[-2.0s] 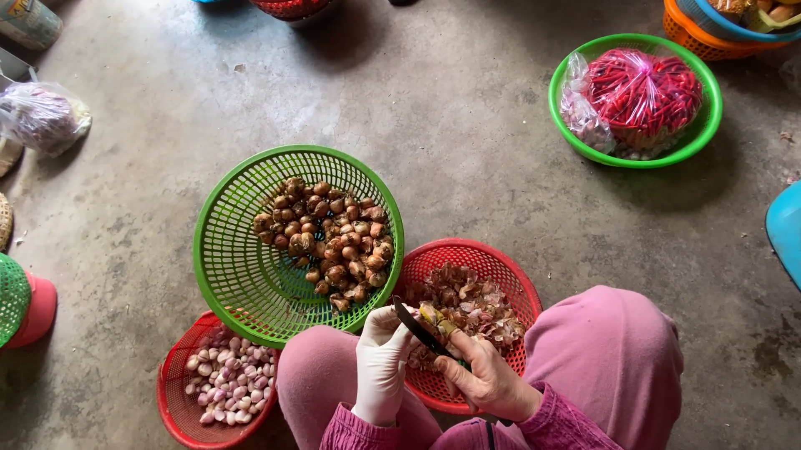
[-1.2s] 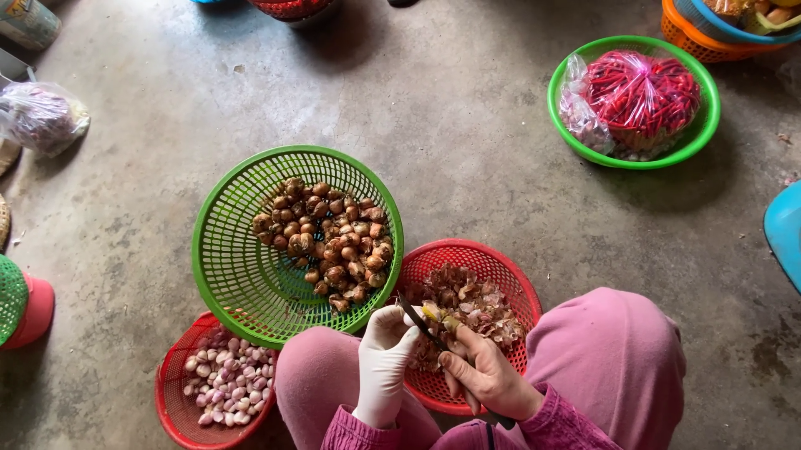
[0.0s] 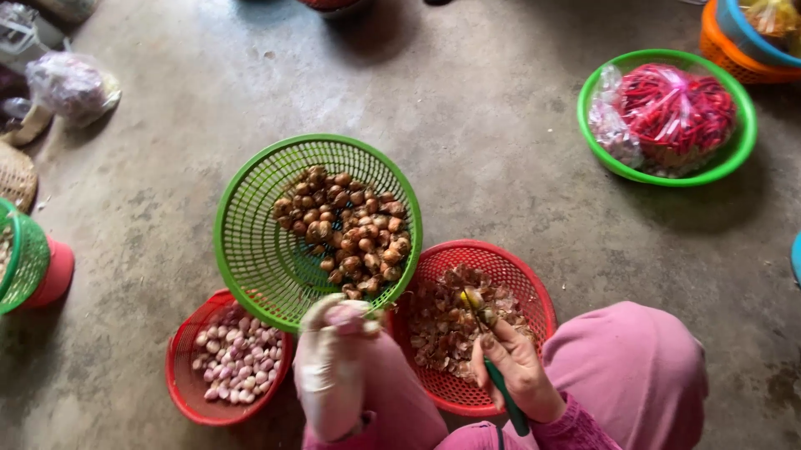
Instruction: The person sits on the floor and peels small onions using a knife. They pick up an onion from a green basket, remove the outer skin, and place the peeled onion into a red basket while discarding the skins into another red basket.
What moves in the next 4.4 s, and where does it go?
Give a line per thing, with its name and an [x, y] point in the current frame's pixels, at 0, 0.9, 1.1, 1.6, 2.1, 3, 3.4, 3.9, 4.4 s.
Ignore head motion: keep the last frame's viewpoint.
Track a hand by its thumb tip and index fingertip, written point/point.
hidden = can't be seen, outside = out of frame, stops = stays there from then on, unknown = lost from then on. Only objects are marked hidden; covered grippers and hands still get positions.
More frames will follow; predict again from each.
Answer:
green-handled knife: [489, 360] [504, 354] [476, 368] [445, 379] [454, 373] [475, 362] [457, 372] [455, 363] [456, 374]
small onion: hidden hidden [307, 257] [400, 345] [403, 344] [411, 332] [415, 330] [427, 343] [424, 328]
left hand: [338, 327]/[337, 298] [312, 251]/[309, 257] [317, 256]/[313, 253] [419, 362]/[410, 339] [421, 350]/[414, 330] [411, 338]/[408, 319] [414, 340]/[408, 320] [431, 356]/[426, 340] [415, 335]/[409, 321]
right hand: [486, 344]/[474, 317] [499, 340]/[485, 308] [467, 350]/[454, 312] [446, 389]/[422, 342] [448, 381]/[427, 349] [469, 339]/[460, 301] [452, 362]/[431, 327] [450, 359]/[434, 330] [450, 360]/[429, 324]

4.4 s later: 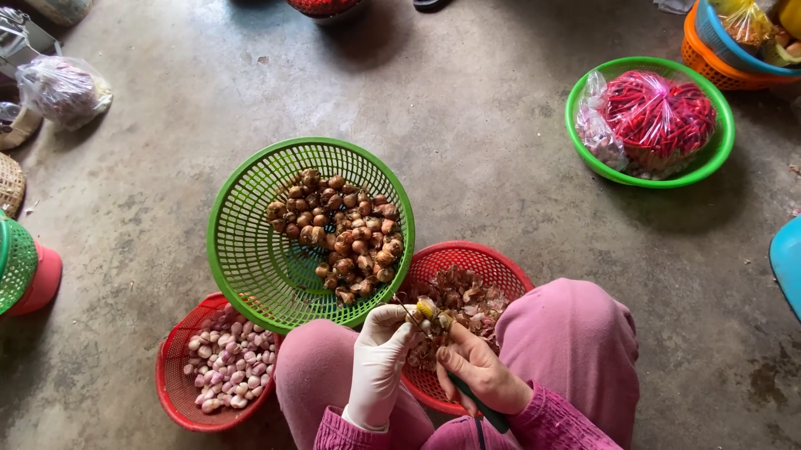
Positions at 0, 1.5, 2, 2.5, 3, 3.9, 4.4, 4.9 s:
green-handled knife: [448, 366] [463, 367] [461, 362] [474, 357] [491, 373] [475, 390] [465, 362] [462, 365]
small onion: hidden hidden hidden hidden hidden [388, 301] [425, 327] [426, 328]
left hand: [409, 327]/[402, 314] [416, 331]/[417, 311] [416, 330]/[414, 315] [412, 329]/[412, 316] [241, 345]/[230, 332] [398, 323]/[380, 266] [426, 344]/[421, 309] [427, 338]/[422, 321]
right hand: [443, 352]/[422, 317] [457, 349]/[437, 302] [457, 346]/[432, 334] [468, 330]/[446, 316] [487, 353]/[469, 320] [462, 369]/[442, 329] [461, 373]/[439, 337] [459, 375]/[439, 335]

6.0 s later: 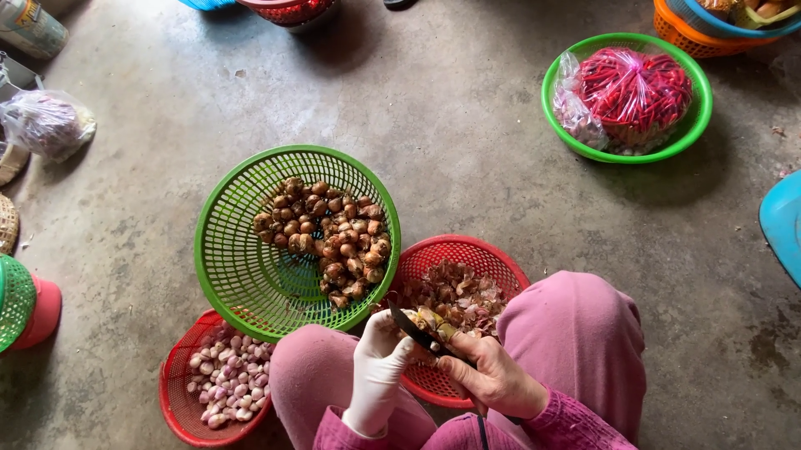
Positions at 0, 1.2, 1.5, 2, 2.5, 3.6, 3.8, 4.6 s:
green-handled knife: [448, 355] [458, 364] [469, 364] [461, 373] [461, 367] [461, 371] [454, 358] [477, 356]
right hand: [441, 365]/[421, 345] [454, 351]/[429, 341] [462, 341]/[440, 314] [451, 350]/[431, 306] [454, 349]/[426, 327] [454, 356]/[428, 331] [450, 358]/[427, 331] [471, 333]/[452, 323]

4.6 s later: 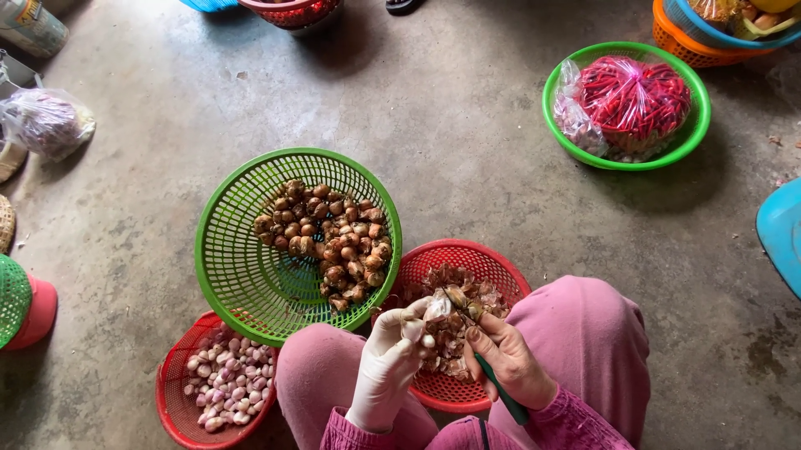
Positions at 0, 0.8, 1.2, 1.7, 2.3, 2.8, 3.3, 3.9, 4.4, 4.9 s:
green-handled knife: [478, 357] [464, 368] [470, 366] [455, 353] [451, 356] [460, 351] [504, 371] [472, 360] [450, 374] [442, 367]
small onion: hidden hidden hidden hidden hidden hidden hidden [286, 288] [405, 337] [406, 331]
left hand: [411, 341]/[407, 316] [419, 334]/[407, 314] [425, 335]/[418, 306] [424, 349]/[418, 324] [419, 347]/[409, 321] [263, 351]/[250, 332] [316, 273]/[318, 267] [292, 286]/[289, 280] [406, 352]/[395, 320] [400, 345]/[406, 318]
right hand: [472, 334]/[453, 324] [455, 343]/[435, 334] [460, 349]/[451, 344] [447, 360]/[434, 325] [450, 367]/[433, 344] [460, 359]/[453, 316] [500, 357]/[489, 316] [461, 337]/[444, 303] [444, 370]/[420, 333] [438, 377]/[418, 346]

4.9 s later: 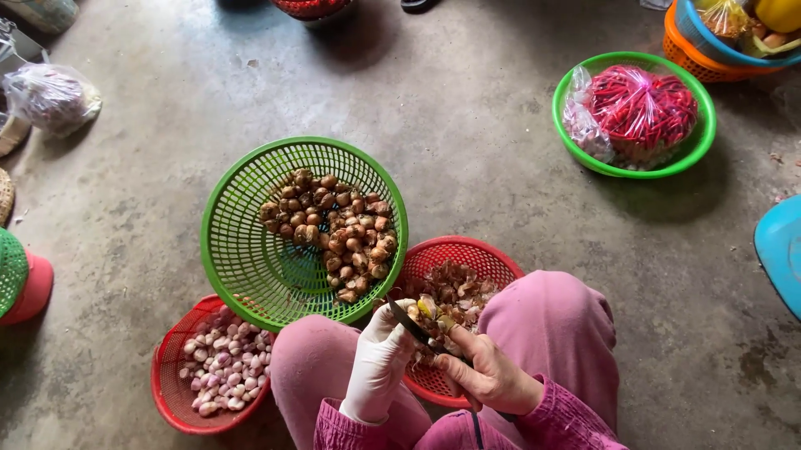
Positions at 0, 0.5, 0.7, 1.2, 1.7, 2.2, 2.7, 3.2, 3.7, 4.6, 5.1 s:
green-handled knife: [444, 351] [442, 353] [443, 354] [449, 351] [452, 351] [444, 348] [447, 345] [467, 358] [455, 346] [453, 345] [482, 348]
left hand: [405, 328]/[410, 303] [402, 325]/[416, 306] [405, 329]/[415, 308] [416, 332]/[420, 316] [421, 329]/[403, 305] [422, 329]/[405, 312] [423, 331]/[411, 314] [415, 326]/[406, 300] [421, 326]/[408, 304] [422, 326]/[407, 305] [415, 327]/[406, 301]
right hand: [440, 360]/[422, 330] [439, 364]/[418, 327] [441, 364]/[420, 327] [445, 364]/[427, 324] [452, 354]/[433, 312] [442, 356]/[425, 319] [442, 351]/[432, 334] [458, 341]/[442, 333] [448, 349]/[428, 315] [447, 349]/[425, 327] [470, 319]/[459, 283]

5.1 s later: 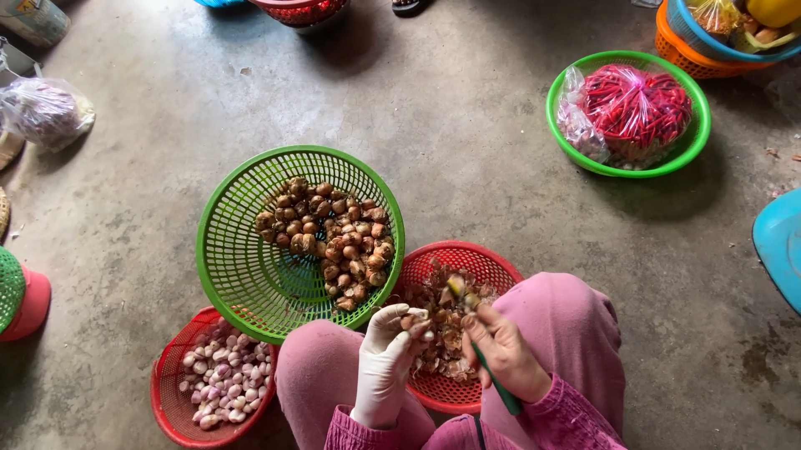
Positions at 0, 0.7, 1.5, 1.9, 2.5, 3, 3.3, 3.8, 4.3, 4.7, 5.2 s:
green-handled knife: [478, 354] [457, 366] [467, 368] [467, 368] [451, 351] [469, 369] [467, 372] [474, 365] [455, 357] [452, 360] [457, 364]
left hand: [411, 335]/[401, 308] [412, 331]/[406, 321] [415, 330]/[413, 309] [415, 328]/[412, 319] [423, 337]/[412, 328] [428, 339]/[419, 322] [426, 338]/[423, 311] [427, 342]/[418, 315] [426, 340]/[410, 317] [422, 338]/[416, 311] [426, 345]/[413, 320]
right hand: [466, 325]/[454, 289] [453, 352]/[425, 327] [458, 343]/[434, 333] [455, 348]/[429, 331] [445, 353]/[428, 324] [457, 345]/[434, 309] [455, 353]/[430, 327] [465, 341]/[443, 312] [451, 357]/[430, 333] stops

